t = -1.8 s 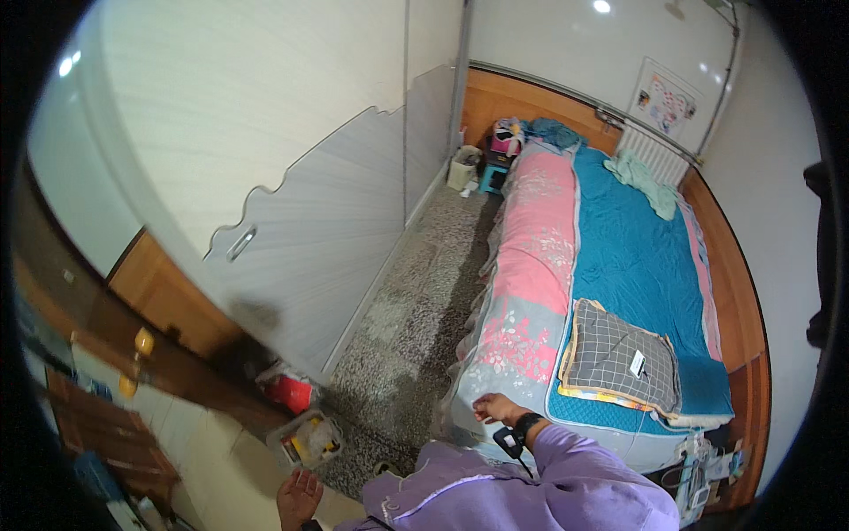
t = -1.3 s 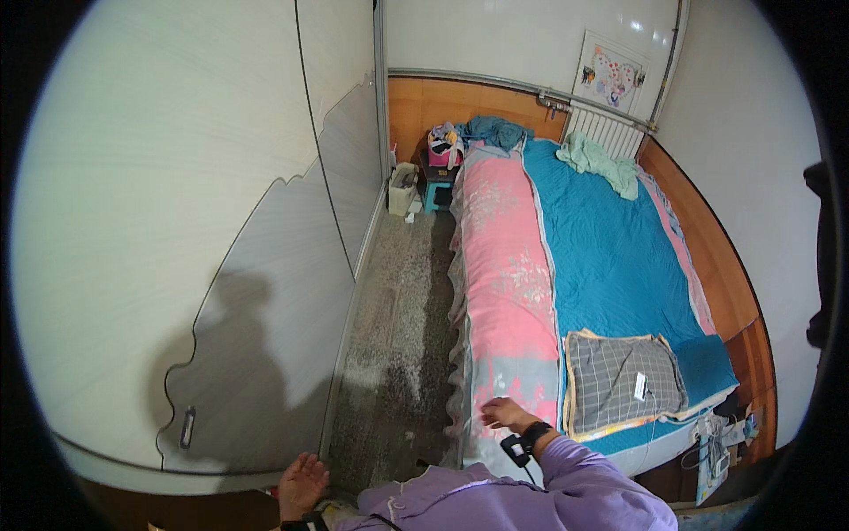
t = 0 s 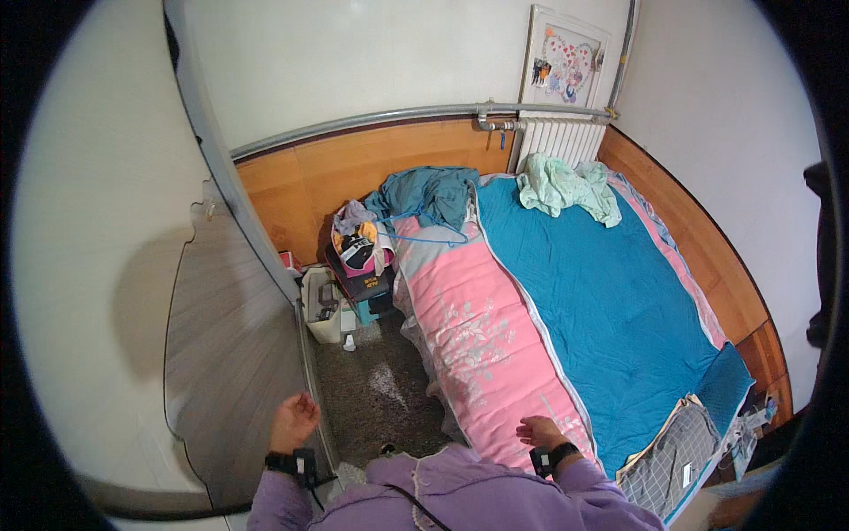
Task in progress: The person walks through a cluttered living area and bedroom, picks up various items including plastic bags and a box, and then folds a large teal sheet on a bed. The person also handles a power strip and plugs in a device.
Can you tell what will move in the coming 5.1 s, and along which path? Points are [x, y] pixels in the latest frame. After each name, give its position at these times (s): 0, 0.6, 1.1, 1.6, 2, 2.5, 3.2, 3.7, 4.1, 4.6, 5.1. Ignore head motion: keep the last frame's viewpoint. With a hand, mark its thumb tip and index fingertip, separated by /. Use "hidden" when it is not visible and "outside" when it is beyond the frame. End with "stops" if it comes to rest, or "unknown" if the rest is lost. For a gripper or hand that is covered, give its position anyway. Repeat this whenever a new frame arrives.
large teal sheet: [427, 194] [427, 194] [427, 194] [435, 188] [456, 195] [538, 216] [573, 306] [523, 331] [515, 308] [504, 283] [499, 283]
blue clothes hanger: [431, 232] [431, 232] [431, 232] [431, 232] [435, 234] [439, 237] [438, 217] [413, 166] [414, 190] [420, 201] [420, 201]
left hand: [298, 394]/[303, 393] [379, 228]/[383, 231] [399, 200]/[395, 206] [417, 181]/[421, 183] [458, 205]/[474, 212] [438, 207]/[442, 201] [419, 207]/[427, 208] [410, 180]/[415, 174] [415, 172]/[420, 163] [428, 207]/[433, 203] [466, 272]/[465, 281]
right hand: [525, 420]/[522, 422] [530, 296]/[522, 298] [521, 260]/[517, 263] [481, 249]/[477, 256] [498, 214]/[496, 219] [583, 197]/[587, 199] [759, 376]/[759, 377] [694, 447]/[693, 447] [608, 378]/[619, 382] [544, 313]/[554, 314] [507, 307]/[510, 319]

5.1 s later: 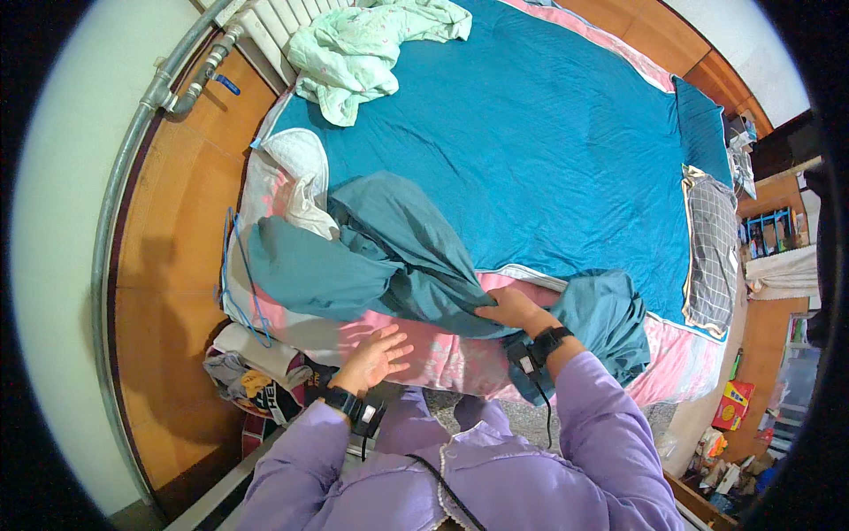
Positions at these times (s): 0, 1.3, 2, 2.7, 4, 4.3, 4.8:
large teal sheet: [424, 265] [518, 342] [597, 255] [569, 273] [641, 346] [615, 422] [638, 393]
left hand: [394, 334]/[398, 328] [432, 374]/[433, 372] [488, 298]/[490, 249] [485, 312]/[480, 305] [347, 333]/[355, 304] [314, 360]/[328, 339] [345, 289]/[358, 273]
right hand: [479, 311]/[489, 306] [677, 374]/[673, 373] [791, 300]/[786, 283] [636, 334]/[646, 318] [795, 380]/[796, 369] unknown

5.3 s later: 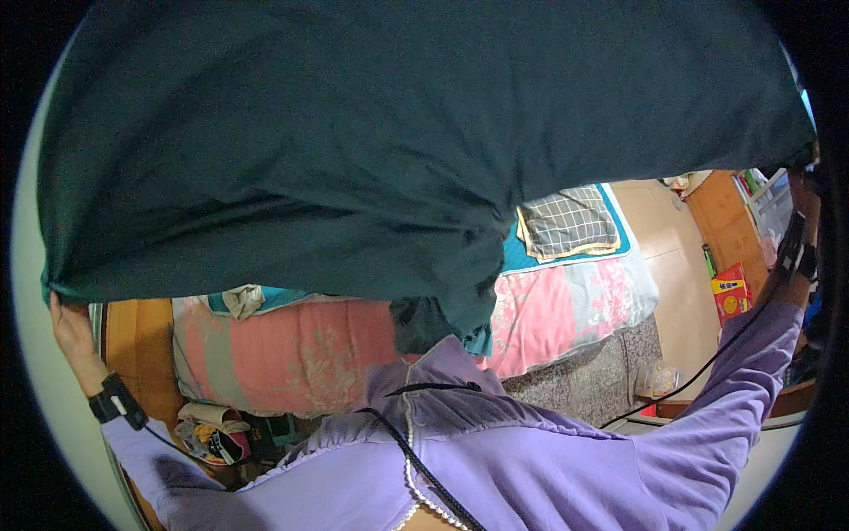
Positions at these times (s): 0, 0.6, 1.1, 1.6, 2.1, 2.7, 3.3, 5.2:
large teal sheet: [424, 146] [455, 284] [440, 290] [428, 284] [421, 294] [246, 386] [380, 328] [403, 150]
left hand: [57, 293]/[63, 276] [158, 342]/[168, 333] [228, 359]/[230, 345] [259, 325]/[268, 316] [211, 326]/[221, 315] [71, 306]/[79, 289] [178, 372]/[183, 358] [51, 298]/[55, 291]
right hand: [795, 161]/[803, 139] [705, 286]/[702, 291] [609, 303]/[607, 297] [600, 269]/[595, 255] [633, 295]/[629, 284] [788, 277]/[798, 255] [681, 405]/[679, 406] unknown

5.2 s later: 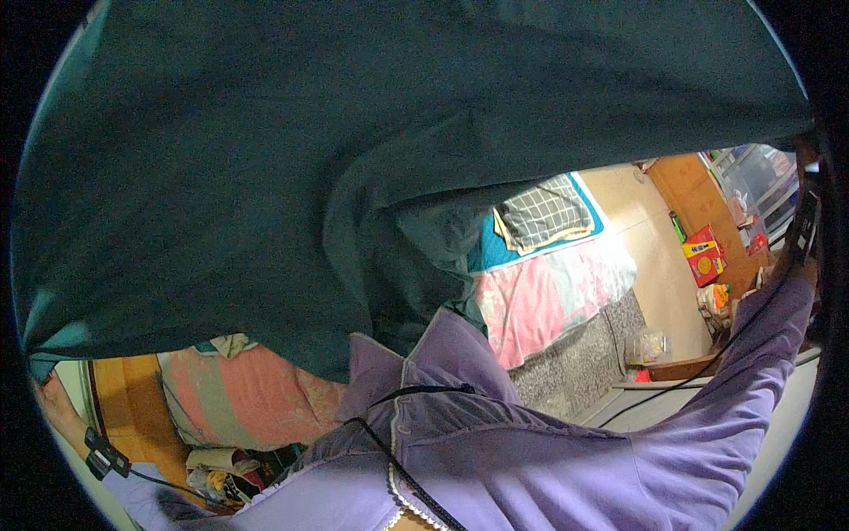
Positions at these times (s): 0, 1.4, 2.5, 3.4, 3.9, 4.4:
large teal sheet: [371, 159] [326, 395] [321, 346] [249, 503] [364, 270] hidden

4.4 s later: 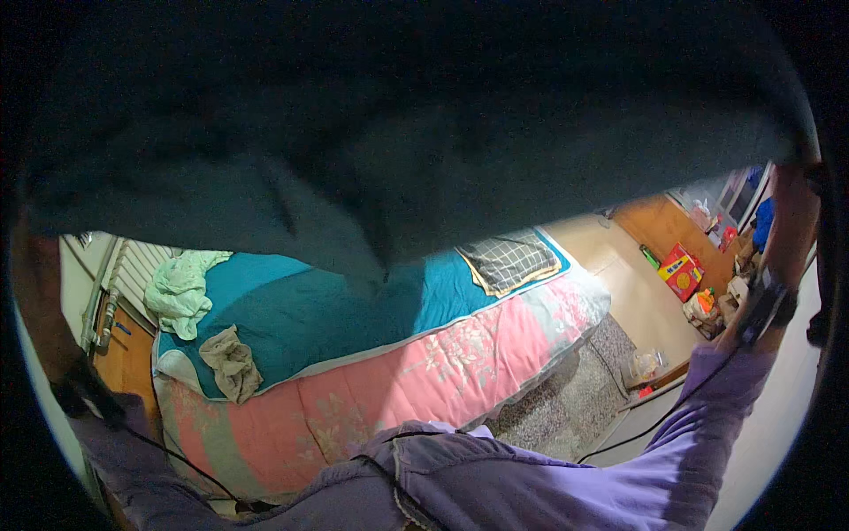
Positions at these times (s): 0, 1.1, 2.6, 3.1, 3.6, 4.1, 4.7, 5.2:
large teal sheet: [411, 146] [392, 332] [393, 334] [392, 311] [388, 346] [410, 415] [400, 411] [392, 342]
left hand: [31, 208]/[43, 173] [267, 330]/[270, 324] [263, 355]/[262, 350] [191, 310]/[199, 305] [248, 346]/[247, 340] [290, 452]/[280, 457] [306, 416]/[284, 387] [267, 376]/[262, 362]
right hand: [759, 152]/[752, 140] [523, 281]/[526, 290] [528, 292]/[525, 294] [557, 220]/[547, 222] [507, 253]/[500, 255] [520, 379]/[533, 364] [489, 362]/[487, 353] [540, 286]/[537, 278]

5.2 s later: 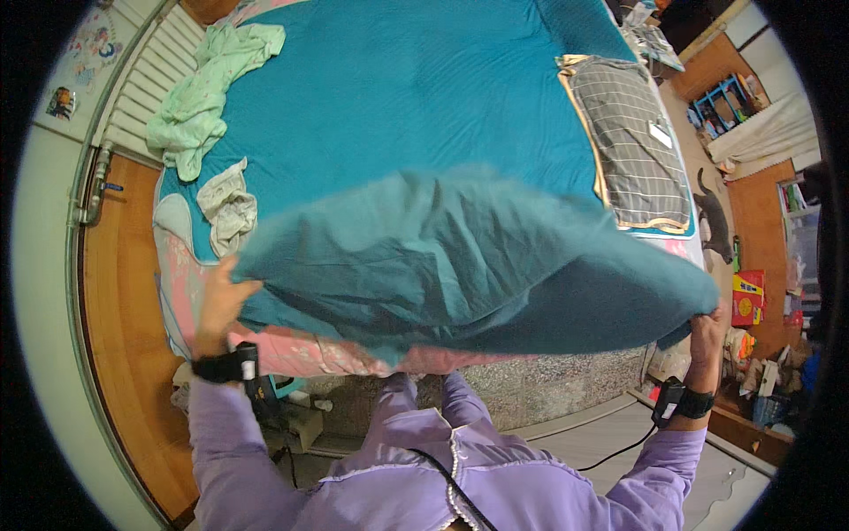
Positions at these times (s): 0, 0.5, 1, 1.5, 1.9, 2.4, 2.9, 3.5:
large teal sheet: [458, 265] [436, 288] [437, 292] [444, 284] [434, 282] [488, 279] [420, 266] [411, 274]
left hand: [254, 284]/[251, 257] [287, 339]/[285, 317] [298, 332]/[277, 313] [275, 305]/[268, 306] [274, 313]/[273, 315] [447, 325]/[448, 308] [338, 318]/[343, 312] [329, 376]/[336, 364]
right hand: [689, 310]/[692, 293] [581, 343]/[595, 319] [582, 335]/[611, 324] [600, 284]/[599, 282] [581, 315]/[581, 317] [570, 329]/[570, 310] [373, 325]/[382, 296] [457, 283]/[459, 274]

